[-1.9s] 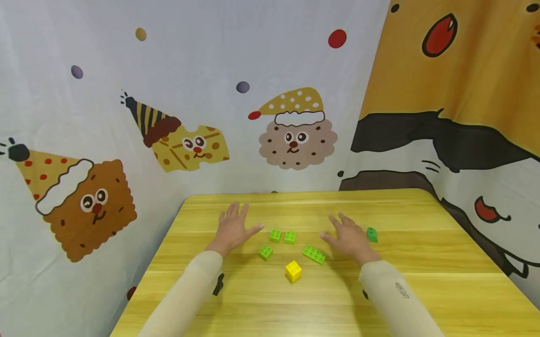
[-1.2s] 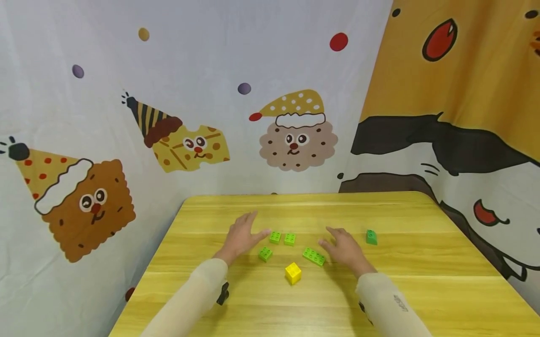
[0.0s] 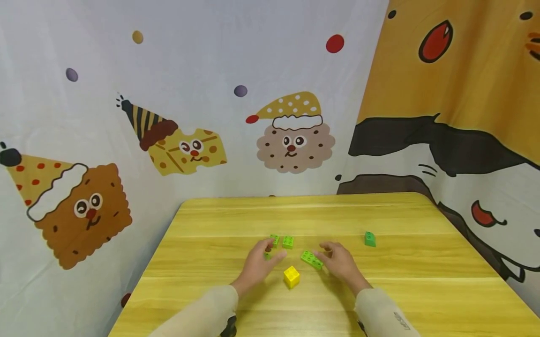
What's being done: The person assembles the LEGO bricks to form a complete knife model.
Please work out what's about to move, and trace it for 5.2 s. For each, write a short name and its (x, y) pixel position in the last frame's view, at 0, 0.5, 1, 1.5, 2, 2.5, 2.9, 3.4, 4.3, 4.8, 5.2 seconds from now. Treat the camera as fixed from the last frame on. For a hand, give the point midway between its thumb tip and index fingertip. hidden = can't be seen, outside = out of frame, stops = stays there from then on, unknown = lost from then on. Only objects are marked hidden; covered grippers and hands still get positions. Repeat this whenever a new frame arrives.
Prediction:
yellow square brick: (291, 276) (291, 276) (291, 276) (291, 275) (291, 273) (293, 268) (293, 262) (293, 261) (294, 265) stops
long lime green brick: (311, 259) (311, 259) (312, 258) (313, 259) (313, 259) (313, 256) (310, 250) (303, 245) (293, 255) stops
left hand: (281, 247) (287, 262) (290, 272) (292, 279) (293, 276) (294, 271) (294, 265) (294, 265) (293, 266) (293, 262) (289, 258)
right hand: (320, 250) (319, 256) (318, 262) (318, 264) (320, 265) (320, 261) (318, 254) (310, 248) (299, 257) stops

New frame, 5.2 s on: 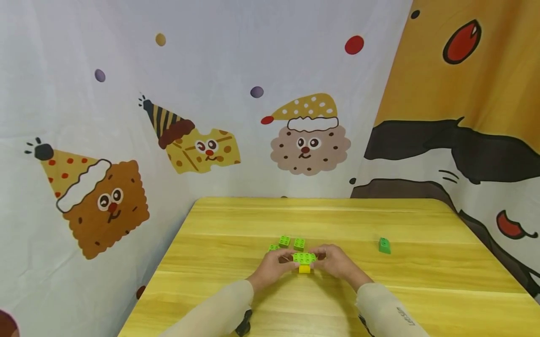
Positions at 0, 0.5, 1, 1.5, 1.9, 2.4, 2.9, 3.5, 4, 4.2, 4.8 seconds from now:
left hand: (300, 260) (300, 260) (301, 259) (301, 260) (300, 260) (299, 257) (282, 238) (271, 245) (273, 248) stops

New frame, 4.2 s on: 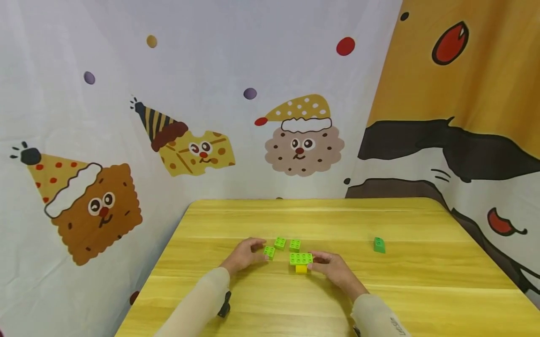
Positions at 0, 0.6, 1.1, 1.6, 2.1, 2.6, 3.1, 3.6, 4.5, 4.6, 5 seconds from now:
small lime green square brick: (269, 253) (269, 252) (269, 252) (269, 250) (274, 243) (277, 239) (286, 238) (291, 240) (297, 245) (298, 247) (299, 251)
left hand: (269, 251) (270, 254) (269, 254) (269, 252) (274, 246) (276, 242) (286, 241) (291, 241) (298, 248) (298, 250) (300, 254)

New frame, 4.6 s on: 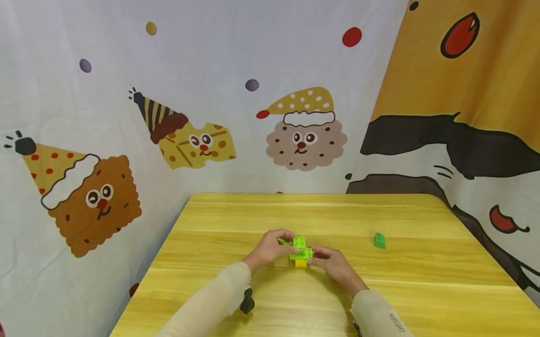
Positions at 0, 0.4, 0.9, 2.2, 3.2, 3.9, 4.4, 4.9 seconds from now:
left hand: (299, 245) (300, 249) (301, 252) (303, 251) (302, 252) (289, 243) (275, 233) (278, 234)

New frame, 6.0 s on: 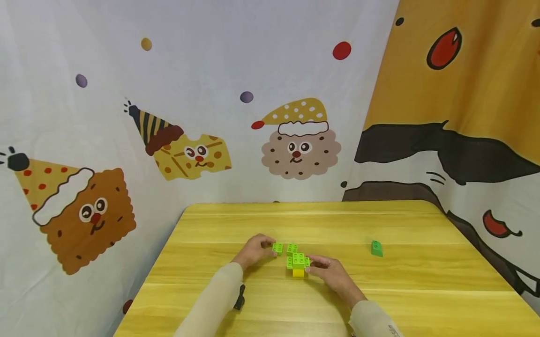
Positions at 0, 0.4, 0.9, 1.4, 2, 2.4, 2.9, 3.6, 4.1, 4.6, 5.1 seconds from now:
small lime green square brick: (278, 248) (276, 248) (275, 246) (277, 242) (284, 241) (285, 240) (288, 241) (293, 248) (296, 251) stops
left hand: (278, 249) (277, 251) (276, 250) (277, 246) (285, 243) (286, 241) (289, 243) (294, 249) (297, 253) stops

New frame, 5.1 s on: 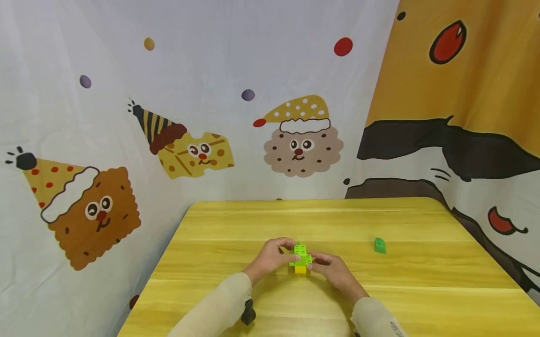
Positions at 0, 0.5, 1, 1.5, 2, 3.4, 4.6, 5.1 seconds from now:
left hand: (301, 252) (301, 251) (302, 253) (303, 253) (302, 253) (281, 238) (295, 244) (296, 246)

